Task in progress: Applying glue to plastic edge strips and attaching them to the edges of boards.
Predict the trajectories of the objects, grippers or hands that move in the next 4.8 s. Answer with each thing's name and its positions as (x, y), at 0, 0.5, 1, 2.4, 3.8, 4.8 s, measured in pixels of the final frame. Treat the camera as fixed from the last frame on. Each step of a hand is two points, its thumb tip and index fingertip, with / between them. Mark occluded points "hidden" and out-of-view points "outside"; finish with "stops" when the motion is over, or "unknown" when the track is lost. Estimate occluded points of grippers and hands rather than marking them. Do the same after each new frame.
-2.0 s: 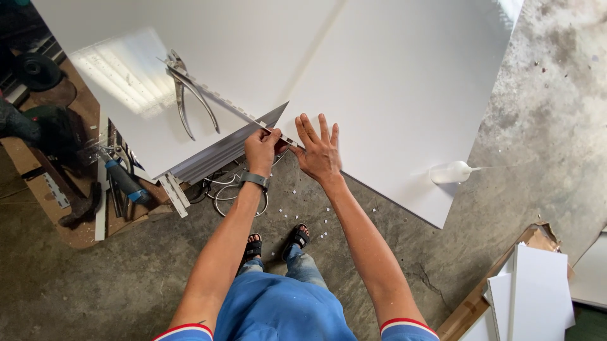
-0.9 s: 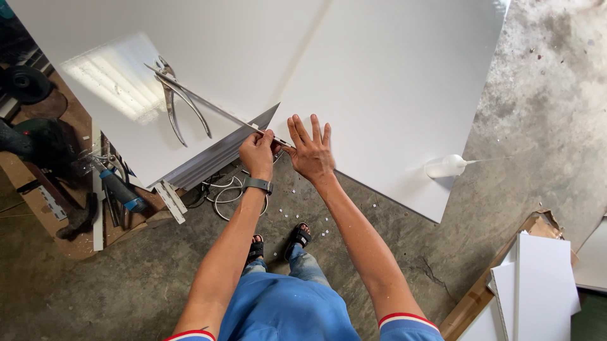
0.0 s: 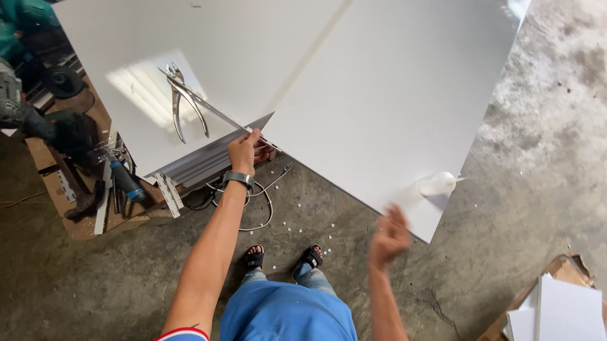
white notched plastic edge strip: (220, 114) (218, 116) (229, 118) (232, 114) (197, 173) (165, 256)
white glue squeeze bottle: (436, 185) (428, 182) (391, 180) (348, 151) (375, 143) (346, 166)
left hand: (257, 129)/(260, 134) (262, 132)/(261, 137) (265, 132)/(266, 135) (260, 141)/(257, 129) (269, 171)/(256, 175) (219, 219)/(218, 208)
right hand: (386, 214)/(396, 205) (410, 190)/(457, 182) (381, 186)/(405, 171) (341, 159)/(351, 134) (360, 146)/(387, 136) (249, 180)/(236, 189)

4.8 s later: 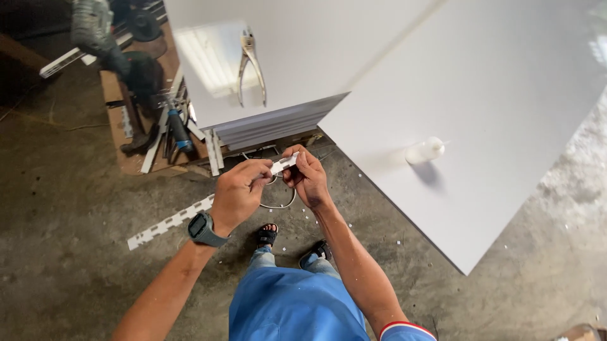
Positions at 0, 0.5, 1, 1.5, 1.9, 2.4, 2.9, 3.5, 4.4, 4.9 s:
white notched plastic edge strip: (211, 202) (176, 229) (113, 233) (122, 189) (149, 181) (152, 182) (144, 176) (180, 166) (205, 144) (208, 139)
blue and black utility knife: (177, 128) (177, 128) (197, 127) (185, 170) (198, 151) (206, 144) (197, 137) (209, 121) (247, 115) (249, 114)
left hand: (269, 179)/(271, 168) (181, 194)/(185, 183) (103, 191)/(105, 174) (121, 148)/(126, 138) (154, 144)/(158, 135) (165, 144)/(161, 138) (154, 133)/(154, 138) (175, 119)/(174, 111) (211, 114)/(209, 108) (228, 115)/(211, 114)
right hand: (302, 150)/(287, 156) (219, 153)/(210, 156) (200, 152)/(208, 120) (190, 166)/(178, 162) (189, 167)/(200, 142) (199, 158)/(208, 133) (188, 148)/(202, 125) (193, 133)/(201, 106) (239, 120)/(230, 102) (239, 121)/(229, 103)

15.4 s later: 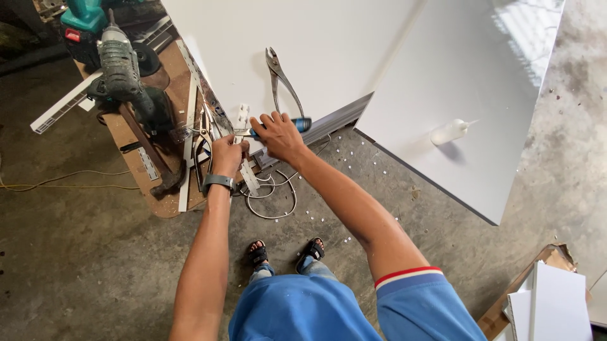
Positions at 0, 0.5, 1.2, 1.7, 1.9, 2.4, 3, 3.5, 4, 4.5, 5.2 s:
white notched plastic edge strip: (227, 161) (227, 159) (224, 158) (225, 159) (224, 159) (227, 160) (228, 161) (226, 158) (222, 159) (215, 169) (228, 160)
blue and black utility knife: (273, 128) (274, 126) (273, 123) (272, 126) (272, 129) (268, 135) (268, 145) (268, 136) (279, 133) (276, 133) (272, 134)
left hand: (247, 141)/(245, 141) (248, 141)/(247, 142) (245, 140)/(246, 141) (245, 141)/(246, 142) (245, 139)/(246, 141) (245, 139)/(247, 141) (231, 141)/(234, 145) (231, 131)/(233, 138) (235, 133)/(237, 139) (249, 132)/(231, 144) (248, 138)/(235, 138)
right hand: (268, 140)/(254, 116) (269, 137)/(251, 115) (265, 135)/(252, 114) (270, 135)/(252, 112) (261, 136)/(252, 115) (260, 129)/(270, 133) (259, 132)/(263, 137) (259, 133)/(267, 134) (262, 136)/(254, 120) (269, 141)/(250, 122) (257, 141)/(248, 123)

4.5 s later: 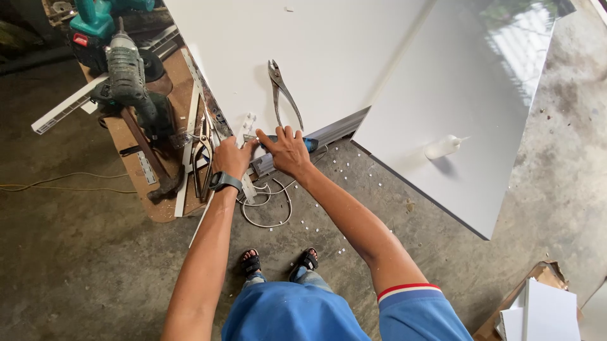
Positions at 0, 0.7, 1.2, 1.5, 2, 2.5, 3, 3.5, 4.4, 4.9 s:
white notched plastic edge strip: (223, 175) (235, 167) (234, 166) (233, 166) (235, 166) (221, 192) (243, 237) (322, 205) (324, 121) (320, 125)
blue and black utility knife: (282, 142) (278, 143) (277, 141) (274, 141) (272, 145) (284, 137) (265, 133) (261, 127) stops
left hand: (257, 141)/(239, 152) (256, 146)/(243, 146) (253, 139)/(241, 146) (250, 137)/(240, 145) (248, 136)/(241, 146) (220, 144)/(226, 167) (250, 204)/(254, 207) (355, 208)/(347, 196) (343, 138)/(348, 136) (340, 139)/(339, 138)
right hand: (276, 150)/(258, 131) (265, 149)/(256, 132) (265, 147)/(255, 128) (264, 150)/(253, 128) (263, 152)/(255, 127) (271, 136)/(280, 118) (283, 167)/(286, 151) (372, 191)/(367, 190) (361, 155)/(358, 153) (362, 155)/(358, 154)

